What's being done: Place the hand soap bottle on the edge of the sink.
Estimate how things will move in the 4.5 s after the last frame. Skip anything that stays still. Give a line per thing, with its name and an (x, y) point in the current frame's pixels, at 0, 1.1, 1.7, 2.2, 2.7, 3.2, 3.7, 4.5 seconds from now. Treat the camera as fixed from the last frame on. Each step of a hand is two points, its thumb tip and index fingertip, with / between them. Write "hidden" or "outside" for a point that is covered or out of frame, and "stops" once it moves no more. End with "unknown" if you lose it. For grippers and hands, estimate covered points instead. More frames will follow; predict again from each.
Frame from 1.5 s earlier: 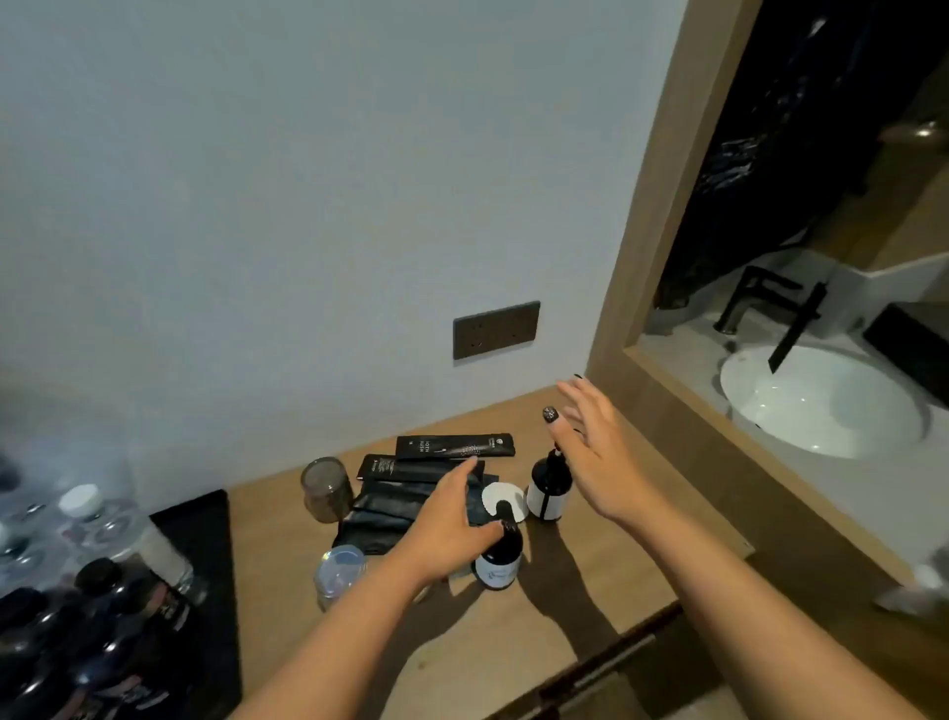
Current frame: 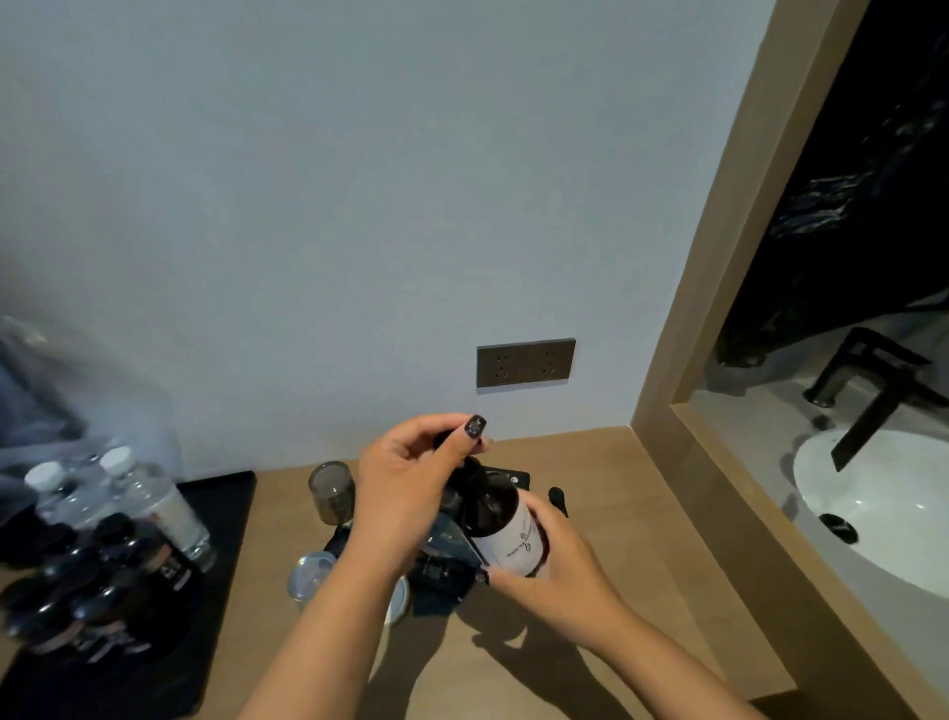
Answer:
hand soap pump bottle with white label: (500, 523) (433, 536) (435, 509) (426, 506) (491, 526) outside outside outside
dark pump bottle with white label: (558, 505) (558, 505) (534, 533) (497, 495) (551, 488) outside outside outside
left hand: (476, 427)/(477, 419) (430, 503)/(446, 498) (455, 490)/(466, 492) (446, 482)/(462, 488) (510, 499)/(543, 508) outside outside outside
right hand: (485, 570)/(493, 488) (564, 487)/(579, 447) (552, 501)/(553, 479) (541, 450)/(543, 427) (589, 419)/(622, 376) outside outside outside

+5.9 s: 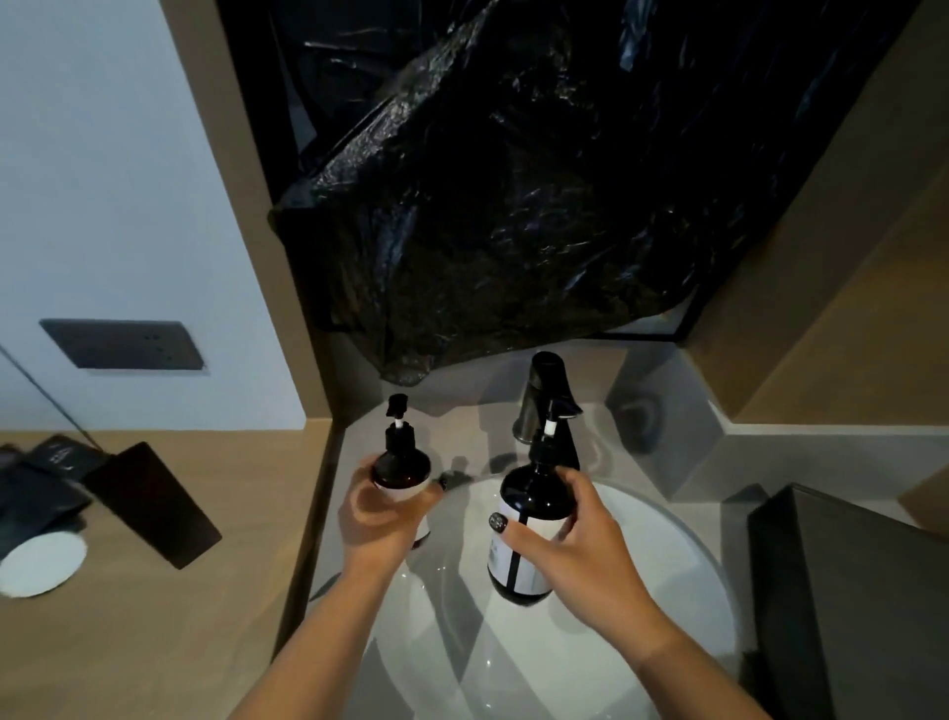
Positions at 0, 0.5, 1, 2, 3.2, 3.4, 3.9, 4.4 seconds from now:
hand soap pump bottle with white label: (402, 482) (396, 430) (395, 398) (393, 407) stops
dark pump bottle with white label: (531, 527) (508, 498) (504, 506) (647, 494) (617, 401) (616, 400) (614, 408) (614, 408)
left hand: (440, 482)/(400, 463) (434, 433)/(391, 407) (425, 404)/(383, 381) (494, 486)/(449, 438) (522, 473)/(490, 432) (518, 469)/(485, 426) (520, 525)/(481, 460) (485, 671)/(448, 553)
right hand: (497, 525)/(526, 477) (481, 499)/(503, 451) (478, 512)/(498, 468) (611, 506)/(647, 450) (593, 417)/(618, 381) (594, 421)/(620, 382) (590, 512)/(618, 457) (584, 654)/(589, 532)

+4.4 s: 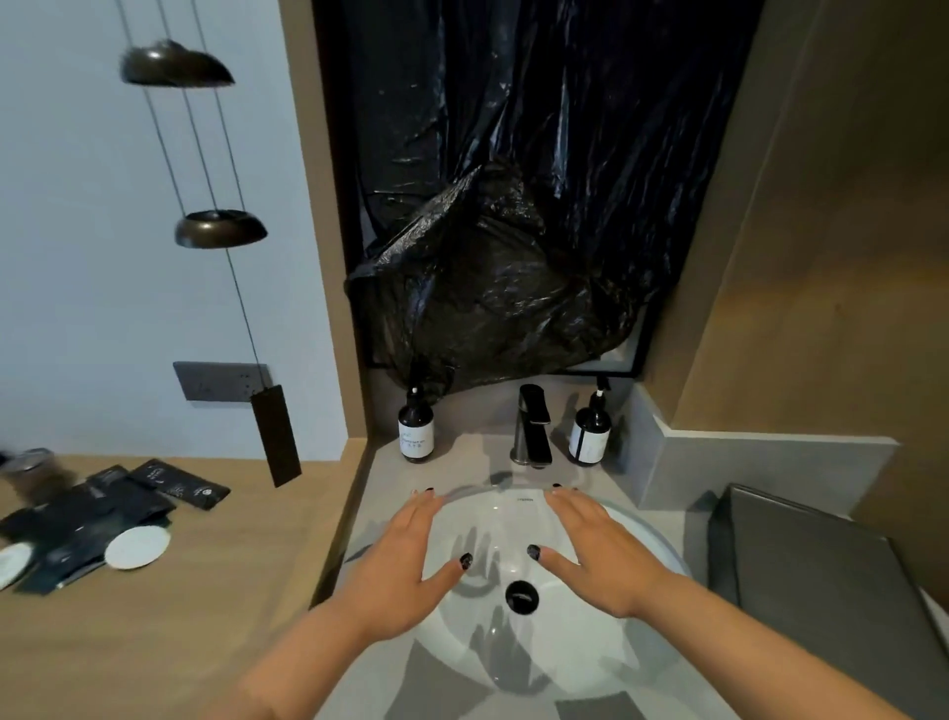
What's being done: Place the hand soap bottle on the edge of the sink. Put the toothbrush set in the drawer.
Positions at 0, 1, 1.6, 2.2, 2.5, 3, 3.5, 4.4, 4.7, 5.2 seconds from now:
black toothbrush packet: hidden (41, 544) (41, 544) (41, 544) (41, 544) (41, 538) (52, 538) (29, 487) (17, 478) outside
black toothbrush packet: hidden (90, 517) (90, 517) (90, 517) (90, 517) (90, 517) (90, 517) (90, 517) (88, 536) (110, 567)
left hand: (466, 552)/(446, 483) outside/(170, 668) outside outside outside outside outside outside outside outside
right hand: (535, 545)/(547, 484) outside/(327, 611) outside/(48, 553) (38, 539)/(81, 500) (34, 529)/(72, 497) (4, 554)/(43, 522) (49, 551)/(64, 517) outside (35, 488)/(59, 473) (84, 516)/(100, 478)

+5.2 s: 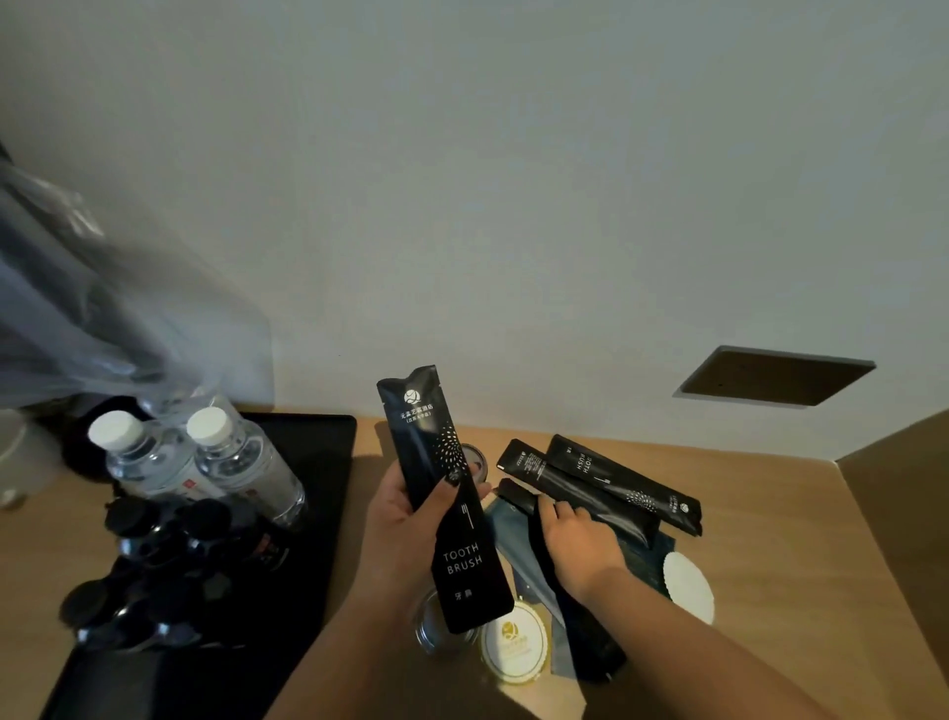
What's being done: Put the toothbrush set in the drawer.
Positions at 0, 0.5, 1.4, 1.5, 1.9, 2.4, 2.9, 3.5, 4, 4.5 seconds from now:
black toothbrush packet: (446, 500) (470, 516) (707, 646) (783, 702) outside outside outside outside outside outside
black toothbrush packet: (564, 586) (599, 487) (775, 716) outside outside outside outside outside hidden outside
left hand: (457, 483)/(458, 455) (497, 510)/(492, 481) outside outside outside unknown
right hand: (570, 552)/(546, 487) (619, 485)/(605, 463) outside outside unknown

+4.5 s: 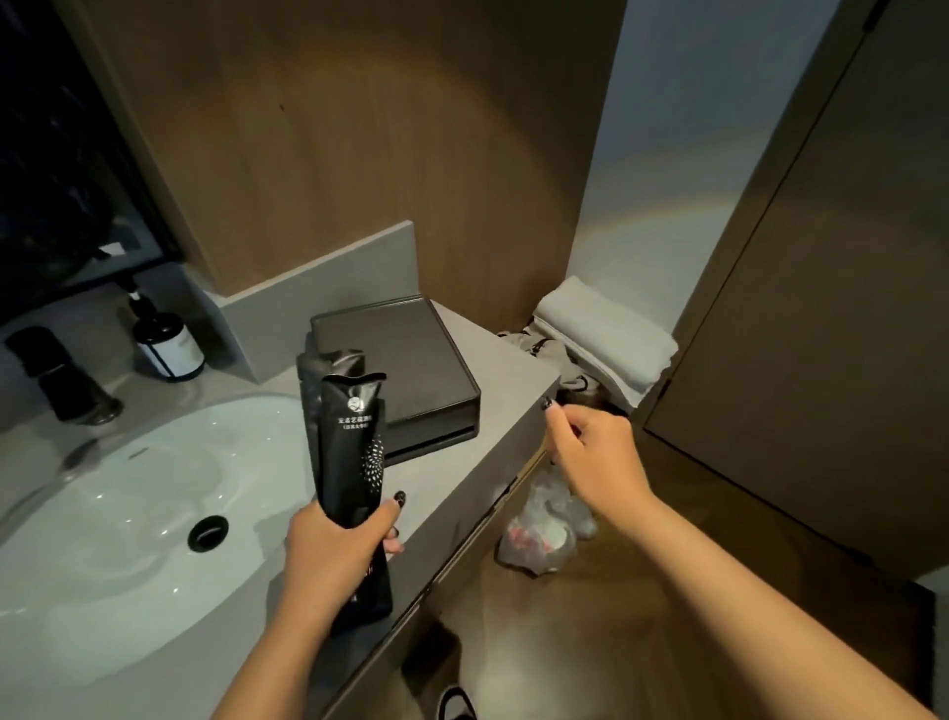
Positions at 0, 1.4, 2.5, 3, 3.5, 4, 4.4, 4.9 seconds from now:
black toothbrush packet: (323, 460) (359, 373) (360, 363) (357, 358) (356, 360) (357, 359) (368, 372) (367, 399)
black toothbrush packet: (354, 482) (377, 376) (375, 355) (371, 354) (372, 357) (374, 357) (394, 366) (427, 396)
dark gray amenity box drawer: (430, 430) (430, 430) (447, 385) (459, 386) (482, 408) (497, 417) (506, 399) (506, 379)
left hand: (398, 502)/(388, 508) (400, 363)/(400, 376) (407, 350)/(378, 371) (401, 355)/(375, 372) (405, 355)/(377, 372) (406, 352)/(381, 374) (403, 349)/(408, 369) (401, 386)/(408, 394)
right hand: (550, 401)/(556, 450) (457, 337)/(455, 313) (448, 353)/(447, 368) (464, 382)/(466, 382) (509, 411)/(522, 398) (540, 435)/(548, 421) (545, 390)/(552, 364) (464, 432)/(462, 401)

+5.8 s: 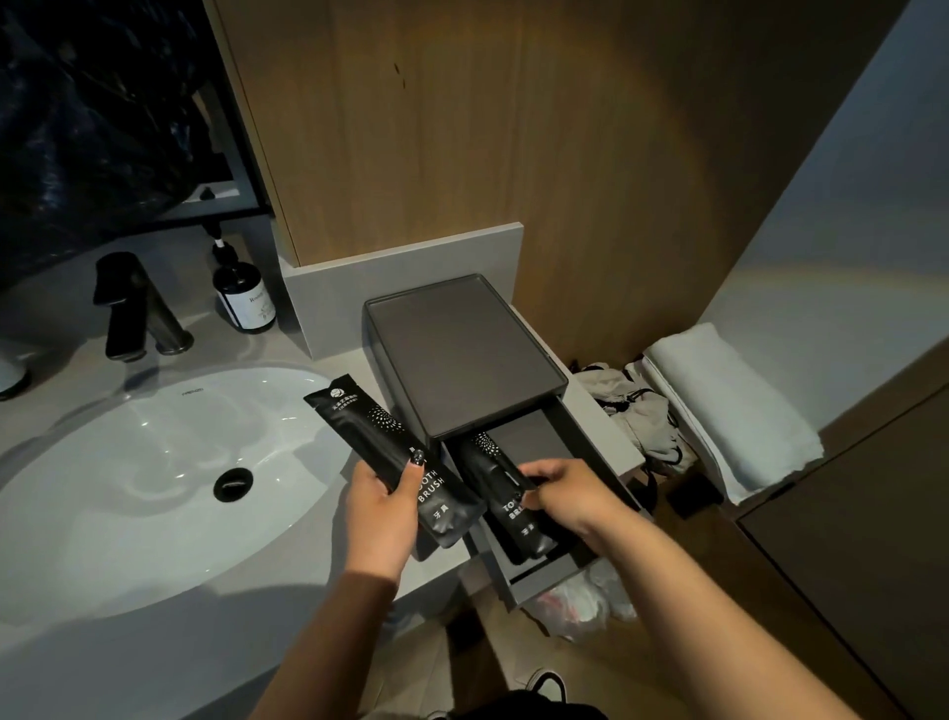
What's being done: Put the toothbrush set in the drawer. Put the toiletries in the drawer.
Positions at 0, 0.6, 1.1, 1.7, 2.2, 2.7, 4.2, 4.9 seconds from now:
black toothbrush packet: (394, 459) (424, 460) (502, 481) (590, 508) (536, 507) (529, 502) (572, 544) hidden
black toothbrush packet: (501, 487) (500, 506) (497, 511) (494, 517) (494, 517) (494, 517) (494, 517) hidden
dark gray amenity box drawer: (541, 490) (541, 490) (541, 490) (552, 515) (542, 521) (542, 522) (513, 444) (513, 444)
left hand: (417, 458)/(412, 455) (446, 474)/(428, 463) (496, 503)/(493, 507) (494, 521)/(454, 480) (501, 544)/(461, 500) (499, 545)/(459, 500) outside/(162, 686) outside
right hand: (528, 506)/(508, 480) (500, 491)/(510, 477) (498, 463)/(494, 450) (577, 485)/(564, 460) (536, 477)/(522, 450) (527, 478)/(528, 455) (357, 667)/(329, 539) outside

